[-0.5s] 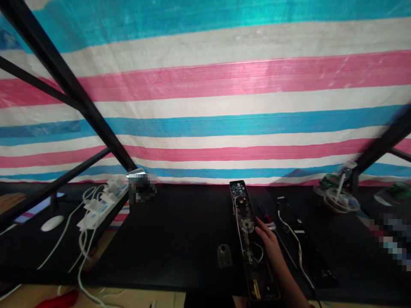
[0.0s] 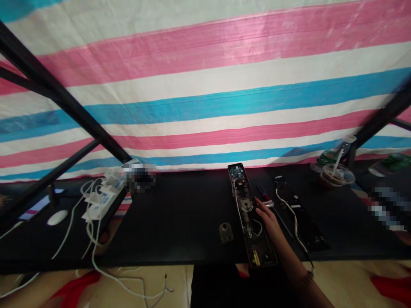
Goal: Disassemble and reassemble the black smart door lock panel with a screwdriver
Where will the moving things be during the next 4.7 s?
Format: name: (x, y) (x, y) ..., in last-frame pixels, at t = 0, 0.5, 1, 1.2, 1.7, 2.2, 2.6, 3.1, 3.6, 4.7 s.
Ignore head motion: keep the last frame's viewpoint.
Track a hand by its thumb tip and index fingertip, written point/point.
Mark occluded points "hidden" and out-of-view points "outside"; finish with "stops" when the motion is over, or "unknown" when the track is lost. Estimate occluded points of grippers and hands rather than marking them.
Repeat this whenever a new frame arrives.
small brass metal plate: (226, 233) (226, 233) (226, 233) (226, 233) (228, 232) (230, 230) (248, 206) (250, 210) (250, 209) (247, 207)
white connector cable: (294, 216) (294, 216) (294, 216) (283, 199) (290, 223) (292, 215) (292, 215) (292, 215) (291, 215) (283, 209)
right hand: (257, 208)/(254, 199) (265, 214)/(260, 205) (258, 208)/(254, 199) (278, 201)/(273, 195) (282, 200)/(277, 196) (243, 201)/(246, 203) (247, 206)/(247, 202) (256, 207)/(252, 201) (278, 188)/(280, 183) (270, 176)/(267, 171)

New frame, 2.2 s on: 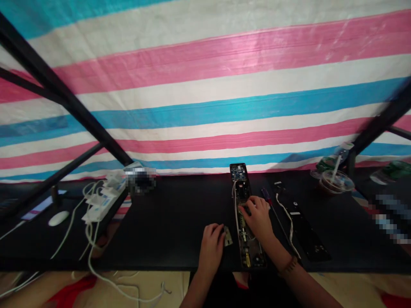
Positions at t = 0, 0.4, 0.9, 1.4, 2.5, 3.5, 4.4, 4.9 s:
small brass metal plate: (227, 236) (244, 211) (246, 215) (247, 215) (244, 213) stops
white connector cable: (290, 221) (290, 221) (290, 221) (290, 221) (279, 214) (277, 225) (281, 230) (277, 223)
left hand: (222, 232)/(225, 225) (238, 209)/(242, 202) (246, 214)/(248, 207) (247, 213)/(249, 208) (243, 220)/(239, 206) stops
right hand: (241, 206)/(243, 208) (245, 211)/(244, 207) (254, 212)/(250, 206) (277, 194)/(279, 189) (267, 180)/(264, 175) (245, 187)/(246, 190) (250, 193)/(248, 193) (248, 185)/(246, 188)

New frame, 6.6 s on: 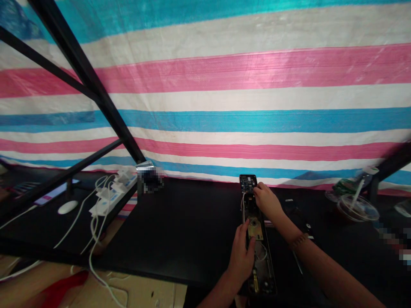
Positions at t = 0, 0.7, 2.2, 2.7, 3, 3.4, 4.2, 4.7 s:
white connector cable: (292, 252) hidden (276, 217) (278, 218) hidden hidden hidden hidden
left hand: (252, 236)/(249, 220) (252, 235)/(249, 219) (253, 237)/(244, 218) (251, 236)/(243, 218) (249, 234)/(246, 218) (248, 233)/(248, 231) (244, 233)/(245, 234) (236, 214)/(238, 212)
right hand: (256, 192)/(253, 195) (255, 196)/(253, 196) (244, 192)/(243, 194) stops

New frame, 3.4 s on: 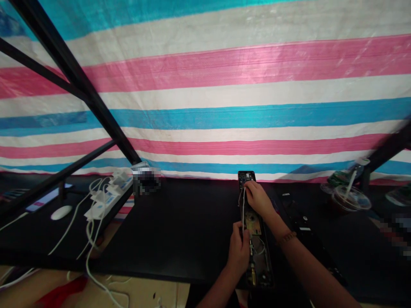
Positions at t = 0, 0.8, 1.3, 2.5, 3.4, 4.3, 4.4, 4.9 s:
left hand: (246, 229)/(247, 227) (242, 229)/(244, 230) (235, 211)/(236, 208) (243, 200)/(246, 199) (249, 231)/(241, 218) (248, 233)/(238, 220) stops
right hand: (246, 188)/(242, 188) (243, 189)/(240, 189) (244, 187)/(242, 188) (242, 187)/(240, 190) (247, 201)/(243, 201) (244, 203)/(240, 204) (243, 202)/(240, 204) (244, 206)/(241, 207)

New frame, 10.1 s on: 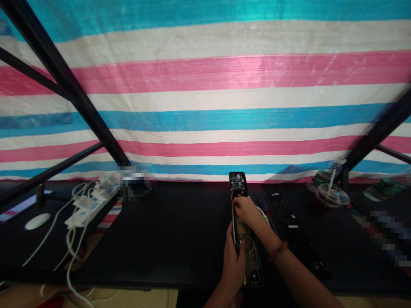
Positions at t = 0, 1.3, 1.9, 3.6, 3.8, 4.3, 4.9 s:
white connector cable: (263, 215) (268, 219) (267, 215) (261, 219) (254, 219) (244, 230) (252, 237)
black lock back plate: (297, 234) (297, 234) (304, 240) (264, 231) (258, 232) (252, 234) (244, 225)
left hand: (242, 238)/(233, 224) (231, 236)/(230, 226) (292, 246)/(281, 237) (232, 225)/(223, 206) (251, 236)/(260, 226) (235, 253)/(244, 248) (244, 238)/(235, 223)
right hand: (237, 206)/(233, 207) (311, 256)/(308, 247) (320, 264)/(325, 260) (284, 305)/(278, 283) (274, 293)/(267, 275) (266, 290)/(260, 273) (252, 264)/(260, 243)

